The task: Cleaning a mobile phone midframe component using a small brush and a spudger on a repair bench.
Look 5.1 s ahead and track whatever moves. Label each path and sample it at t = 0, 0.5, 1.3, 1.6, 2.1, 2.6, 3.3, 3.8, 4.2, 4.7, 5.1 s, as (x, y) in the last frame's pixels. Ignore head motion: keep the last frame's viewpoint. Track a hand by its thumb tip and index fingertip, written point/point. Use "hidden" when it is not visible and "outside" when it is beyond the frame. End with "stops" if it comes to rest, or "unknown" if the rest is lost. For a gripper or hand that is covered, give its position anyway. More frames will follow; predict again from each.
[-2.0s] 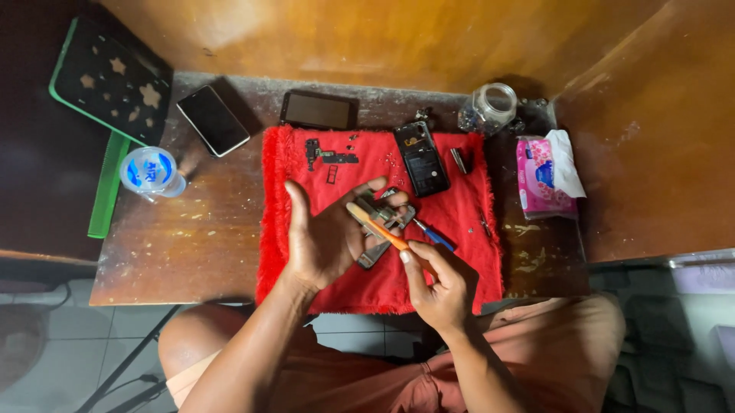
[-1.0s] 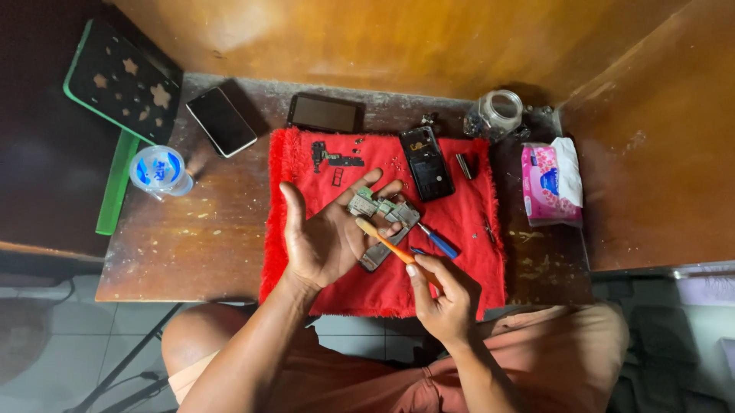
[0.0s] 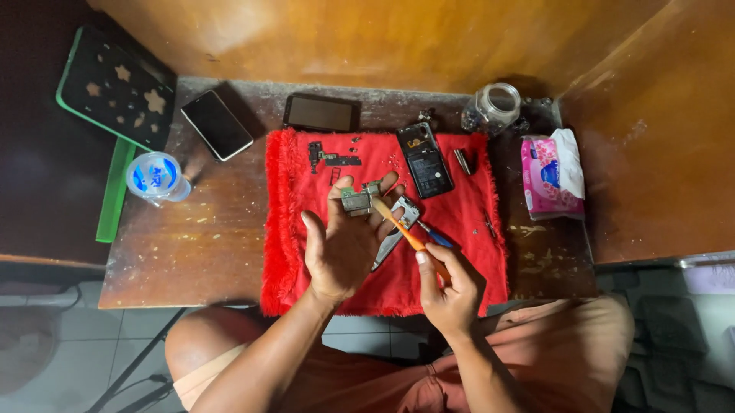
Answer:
orange toothbrush: (409, 236) (415, 235) (387, 255) (394, 252) (411, 240) (400, 241) (402, 242) (376, 264) (387, 260) (404, 245) (419, 239)
green phone circuit board: (361, 198) (367, 200) (354, 206) (355, 209) (360, 211) (363, 213) (359, 213) (357, 207) (357, 206) (357, 213) (365, 216)
left hand: (296, 218)/(349, 181) (319, 202)/(359, 170) (298, 200)/(353, 165) (288, 203)/(358, 166) (296, 203)/(372, 172) (311, 205)/(372, 172) (295, 210)/(365, 177) (283, 208)/(358, 171) (283, 209)/(358, 173) (318, 204)/(369, 176) (311, 203)/(376, 182)
right hand: (421, 254)/(423, 250) (428, 258)/(431, 248) (405, 276)/(405, 269) (413, 274)/(413, 267) (427, 261)/(428, 255) (411, 262)/(413, 258) (410, 262)/(412, 256) (392, 286)/(393, 278) (405, 282)/(407, 274) (420, 271)/(420, 262) (432, 264)/(433, 257)

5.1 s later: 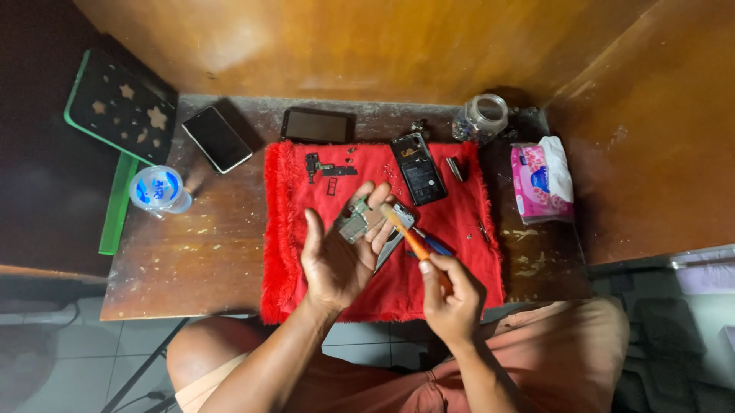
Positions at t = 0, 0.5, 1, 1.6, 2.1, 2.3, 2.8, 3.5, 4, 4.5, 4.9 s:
orange toothbrush: (413, 243) (398, 251) (397, 250) (408, 248) (415, 238) (415, 238) (434, 228) (381, 234) (388, 245) stops
left hand: (308, 209)/(370, 188) (319, 207)/(376, 186) (326, 208)/(382, 189) (330, 209)/(387, 193) (333, 206)/(387, 191) (334, 207)/(387, 192) (327, 200)/(387, 190) (344, 206)/(384, 198) (296, 199)/(374, 176) (299, 199)/(384, 182) (286, 201)/(381, 181)
right hand: (427, 267)/(427, 260) (413, 275)/(412, 269) (413, 271)/(414, 264) (421, 268)/(424, 262) (428, 259)/(430, 252) (425, 261)/(426, 255) (442, 248)/(435, 250) (377, 240)/(385, 240) (398, 262)/(400, 255) stops

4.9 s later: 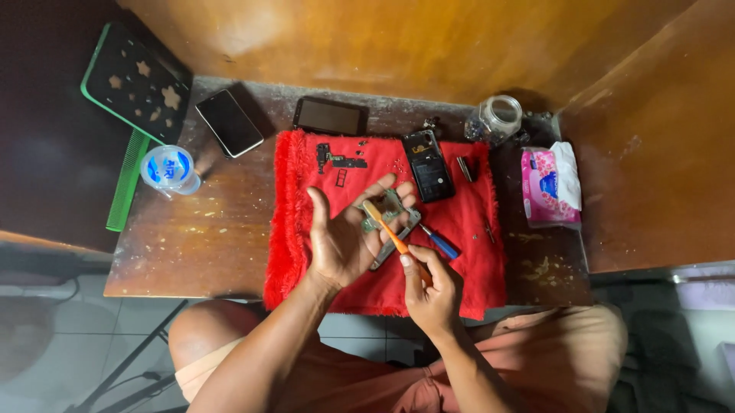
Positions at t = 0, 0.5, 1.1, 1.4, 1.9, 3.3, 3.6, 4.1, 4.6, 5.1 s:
orange toothbrush: (395, 240) (395, 242) (383, 250) (391, 249) (415, 239) (420, 244) (416, 248) (419, 253) (412, 258) (427, 244)
green phone circuit board: (382, 210) (379, 206) (375, 203) (375, 205) (377, 208) (382, 211) (385, 217) (400, 222) (410, 226) (408, 223)
left hand: (300, 188)/(395, 175) (294, 185)/(392, 174) (296, 182)/(388, 170) (297, 183)/(388, 172) (290, 184)/(392, 172) (311, 185)/(395, 181) (309, 190)/(398, 184) (337, 194)/(416, 197) (345, 195)/(424, 201) (348, 194)/(428, 200)
right hand: (404, 256)/(404, 251) (402, 257)/(403, 254) (397, 272)/(397, 262) (405, 268)/(406, 259) (424, 257)/(424, 251) (431, 267)/(431, 258) (427, 267)/(427, 263) (432, 274)/(433, 266) (428, 279)/(426, 272) (437, 264)/(441, 257)

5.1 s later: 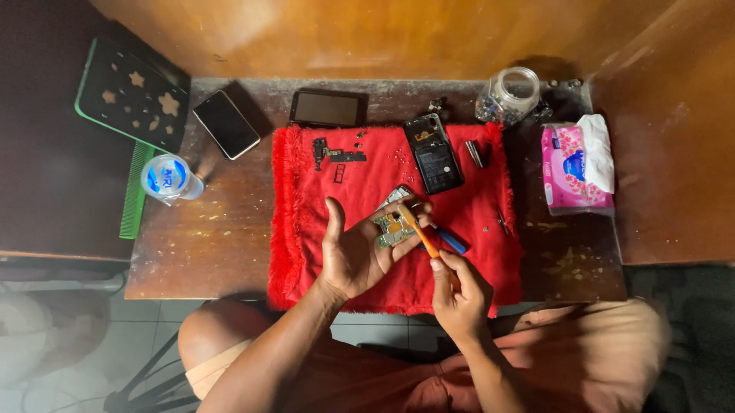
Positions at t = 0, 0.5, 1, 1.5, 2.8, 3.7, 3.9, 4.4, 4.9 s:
orange toothbrush: (426, 242) (401, 260) (430, 244) (405, 261) (402, 259) (406, 254) (426, 237) (407, 246) (421, 235)
green phone circuit board: (395, 225) (395, 222) (392, 223) (392, 219) (385, 212) (383, 215) stops
left hand: (327, 199)/(419, 198) (319, 197)/(413, 195) (315, 198)/(410, 194) (311, 195)/(409, 191) (309, 191)/(399, 182) (308, 191)/(399, 182) (309, 191)/(397, 184) (302, 187)/(395, 179) (302, 187)/(398, 183)
right hand: (437, 263)/(441, 255) (415, 281)/(416, 270) (441, 266)/(445, 258) (421, 281)/(422, 271) (413, 278)/(416, 269) (417, 275)/(421, 266) (435, 262)/(440, 252) (421, 270)/(423, 260) (430, 259)/(435, 248)

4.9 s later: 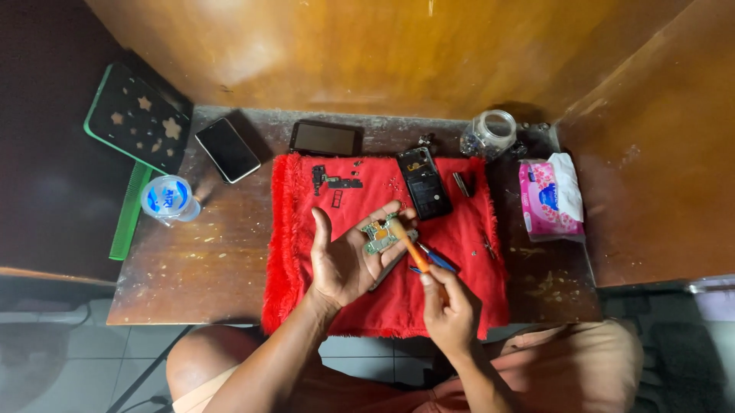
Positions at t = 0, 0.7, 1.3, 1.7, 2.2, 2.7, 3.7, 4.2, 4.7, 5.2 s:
orange toothbrush: (417, 256) (422, 253) (409, 263) (406, 269) (409, 266) (413, 270) (388, 270) (404, 267) (405, 257) (409, 247)
green phone circuit board: (382, 232) (382, 231) (373, 227) (374, 225) (372, 225) stops
left hand: (313, 206)/(400, 205) (312, 205)/(400, 203) (300, 206)/(387, 195) (297, 204)/(386, 194) (299, 206)/(379, 197) (292, 204)/(376, 194) (293, 206)/(383, 197) (291, 208)/(381, 194) (293, 209)/(383, 193) (297, 206)/(379, 190)
right hand: (427, 279)/(430, 269) (432, 275)/(435, 265) (421, 287)/(422, 277) (417, 290)/(419, 281) (420, 289)/(422, 278) (426, 290)/(424, 281) (403, 291)/(398, 285) (412, 285)/(415, 278) (413, 276)/(414, 268) (418, 267)/(421, 258)

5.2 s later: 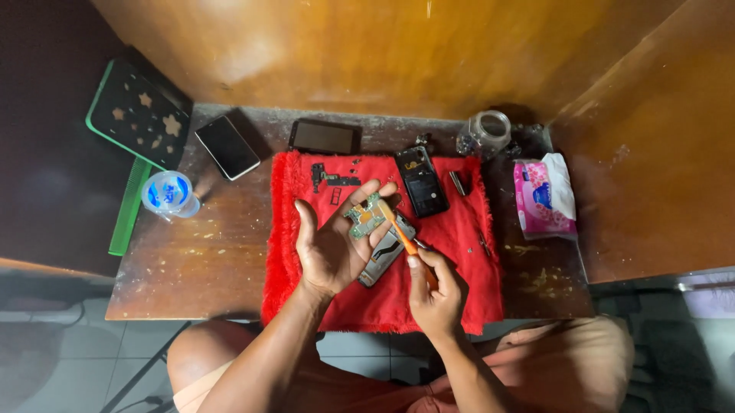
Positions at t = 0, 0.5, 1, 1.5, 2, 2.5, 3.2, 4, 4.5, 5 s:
orange toothbrush: (407, 242) (413, 247) (419, 246) (429, 240) (406, 250) (423, 235) (415, 255) (430, 248) (406, 259) (415, 253)
left hand: (298, 200)/(379, 186) (285, 200)/(370, 182) (287, 200)/(372, 184) (354, 225)/(375, 186) (373, 230)/(380, 189) (375, 231)/(381, 190) (367, 229)/(374, 184) (365, 230)/(371, 182) (363, 226)/(370, 181) (330, 200)/(371, 180)
right hand: (415, 261)/(418, 253) (424, 269)/(427, 260) (427, 267)/(431, 257) (437, 261)/(441, 252) (417, 272)/(420, 263) (431, 255)/(435, 248) (423, 278)/(426, 261) (439, 270)/(442, 257) (418, 281)/(420, 268) (426, 278)/(428, 265)

